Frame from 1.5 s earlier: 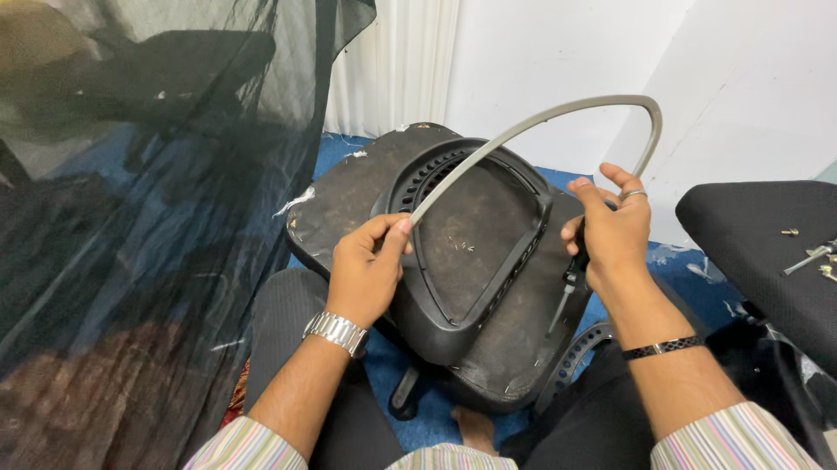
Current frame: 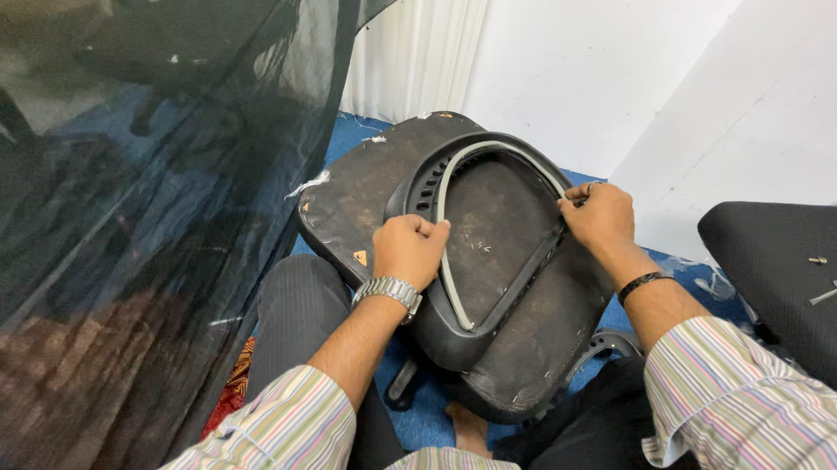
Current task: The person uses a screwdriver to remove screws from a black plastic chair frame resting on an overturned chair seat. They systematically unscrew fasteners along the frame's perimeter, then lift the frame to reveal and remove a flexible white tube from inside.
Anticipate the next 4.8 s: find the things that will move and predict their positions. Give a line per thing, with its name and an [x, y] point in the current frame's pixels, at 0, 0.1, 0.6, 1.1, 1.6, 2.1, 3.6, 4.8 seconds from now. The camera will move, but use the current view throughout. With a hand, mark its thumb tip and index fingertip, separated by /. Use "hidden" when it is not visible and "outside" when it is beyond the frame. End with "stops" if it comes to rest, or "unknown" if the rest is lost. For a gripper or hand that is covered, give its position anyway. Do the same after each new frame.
black-handled screwdriver: [579, 201] [578, 201] [578, 200] [578, 200] [579, 203] [570, 317] [379, 213] [364, 230]
black plastic chair frame: [418, 189] [418, 189] [418, 189] [419, 195] [423, 195] [429, 194] [412, 203] [382, 207]
left hand: [446, 221]/[439, 242] [442, 229]/[428, 249] [438, 238]/[425, 234] [434, 237]/[405, 228] [444, 281]/[389, 260] [456, 291]/[403, 271] [386, 219]/[398, 242] [416, 242]/[376, 245]
right hand: [562, 202]/[571, 196] [562, 202]/[570, 198] [561, 198]/[569, 195] [560, 201]/[569, 192] [561, 206]/[569, 189] [488, 309]/[490, 309] [442, 223]/[440, 231] [441, 191]/[433, 205]

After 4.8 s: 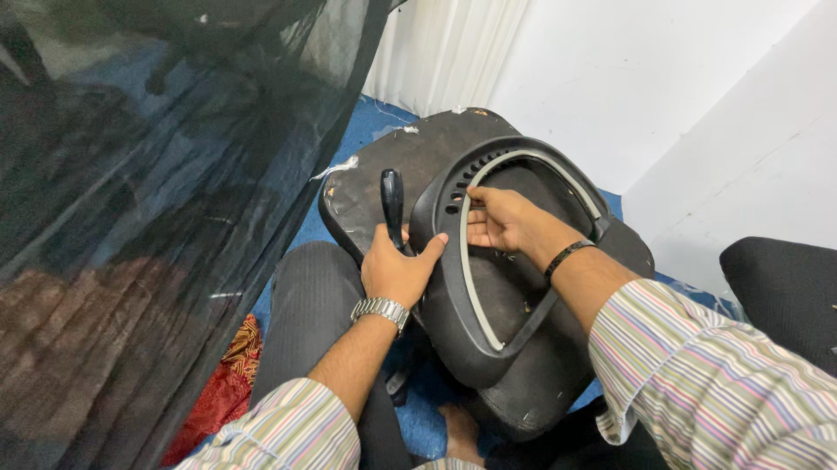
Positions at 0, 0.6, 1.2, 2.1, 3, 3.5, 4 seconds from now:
black-handled screwdriver: [394, 219] [407, 215] [416, 214] [416, 213] [412, 215] stops
left hand: [446, 238]/[403, 236] [466, 245]/[408, 234] [463, 247]/[416, 214] [465, 244]/[417, 215] [464, 247]/[420, 227] stops
right hand: [471, 189]/[461, 203] [477, 172]/[469, 189] [496, 148]/[489, 161] [524, 146]/[505, 152] [591, 201]/[584, 207] [575, 183]/[579, 196] [555, 172]/[562, 176]

